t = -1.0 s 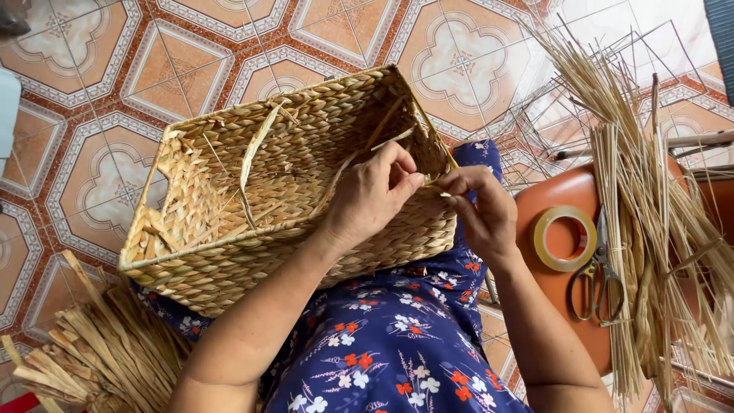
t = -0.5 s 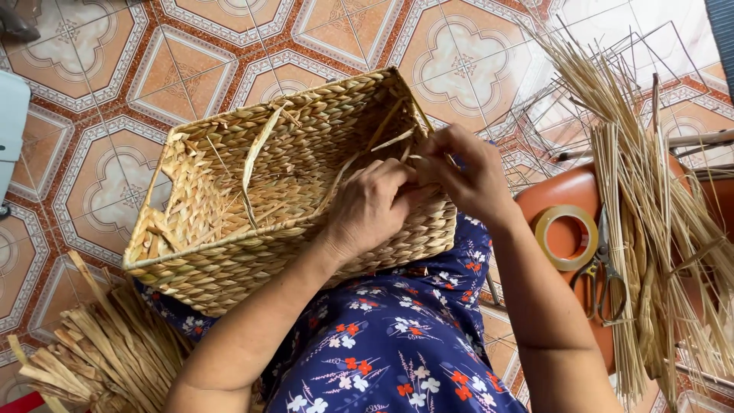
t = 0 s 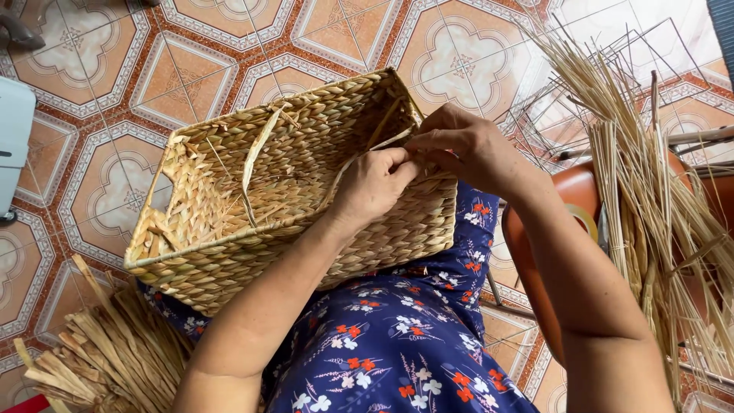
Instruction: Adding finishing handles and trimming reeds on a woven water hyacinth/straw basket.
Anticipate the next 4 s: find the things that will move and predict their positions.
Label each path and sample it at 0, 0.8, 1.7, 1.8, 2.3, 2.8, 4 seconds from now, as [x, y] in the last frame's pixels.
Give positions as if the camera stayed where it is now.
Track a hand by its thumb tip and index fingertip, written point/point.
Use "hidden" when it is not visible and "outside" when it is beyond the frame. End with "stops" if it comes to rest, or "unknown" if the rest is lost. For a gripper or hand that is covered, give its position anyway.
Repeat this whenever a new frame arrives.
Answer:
woven water hyacinth basket: [296, 190] [289, 188] [288, 192] [288, 192] [290, 194] [295, 195] [286, 203]
left hand: [416, 167]/[413, 171] [433, 193]/[407, 170] [421, 174]/[422, 174] [416, 177]/[420, 174] [422, 179]/[418, 178] [427, 189]/[424, 180] [354, 233]/[339, 210]
right hand: [424, 157]/[409, 143] [432, 170]/[429, 166] [437, 192]/[439, 185] [445, 194]/[451, 190] [437, 195]/[443, 190] [432, 179]/[439, 171] [438, 171]/[446, 176]

